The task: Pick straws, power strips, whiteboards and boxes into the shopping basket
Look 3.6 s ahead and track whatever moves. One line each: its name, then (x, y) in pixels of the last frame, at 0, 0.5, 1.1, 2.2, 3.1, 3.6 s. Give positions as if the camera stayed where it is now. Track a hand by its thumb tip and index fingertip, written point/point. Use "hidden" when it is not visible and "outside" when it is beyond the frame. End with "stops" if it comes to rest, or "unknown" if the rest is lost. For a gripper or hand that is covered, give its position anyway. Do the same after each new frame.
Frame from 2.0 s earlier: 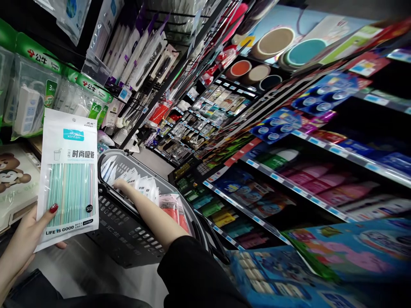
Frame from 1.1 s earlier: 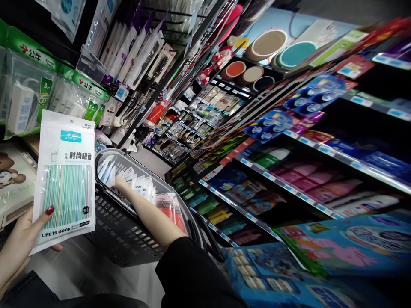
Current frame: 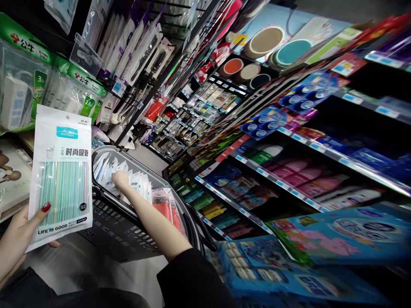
right hand: (111, 174)/(115, 176) (102, 187)/(105, 189) (106, 176)/(108, 178) (99, 175)/(104, 176) (97, 166)/(103, 161) (101, 160)/(100, 160)

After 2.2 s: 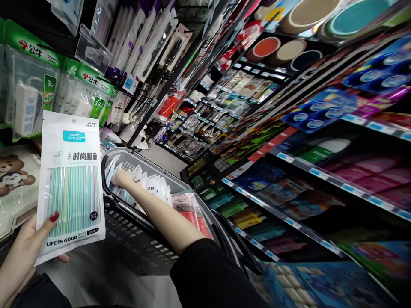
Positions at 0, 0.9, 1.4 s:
right hand: (111, 179)/(116, 179) (109, 170)/(115, 164) (113, 163)/(111, 163)

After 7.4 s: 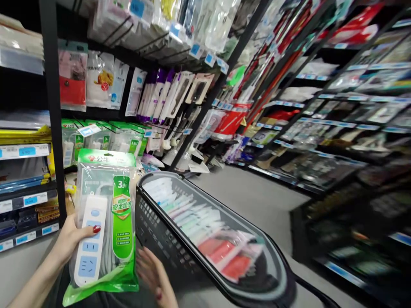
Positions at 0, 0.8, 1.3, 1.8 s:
power strip in green bag: (104, 224) (118, 265) (127, 247) (108, 242)
left hand: (98, 229)/(96, 221) (108, 265)/(109, 244) (112, 257)/(105, 226) (96, 261)/(95, 240)
right hand: (160, 290)/(148, 253) outside/(128, 305) outside/(133, 293) outside/(147, 287)

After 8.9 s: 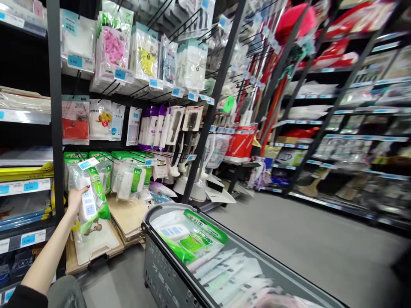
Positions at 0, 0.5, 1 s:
power strip in green bag: (90, 197) (87, 214) (103, 293)
left hand: (85, 185)/(86, 189) (86, 203)/(84, 202) (96, 279)/(99, 275)

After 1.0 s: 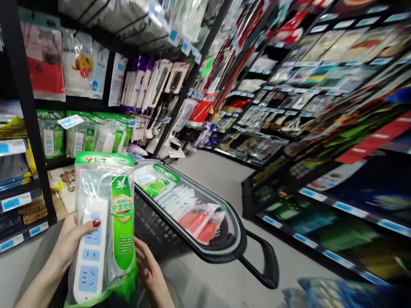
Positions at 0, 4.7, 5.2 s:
power strip in green bag: (104, 231) (158, 181) (158, 181)
power strip in green bag: hidden (89, 145) (108, 161)
left hand: (99, 224)/(99, 220) (88, 142)/(88, 144) (103, 159)/(101, 157)

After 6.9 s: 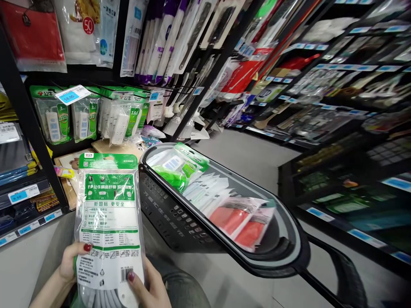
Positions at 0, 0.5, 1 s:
power strip in green bag: (109, 233) (115, 232) (115, 227)
left hand: (90, 247)/(97, 242) (96, 243)/(120, 231) (107, 234)/(105, 226)

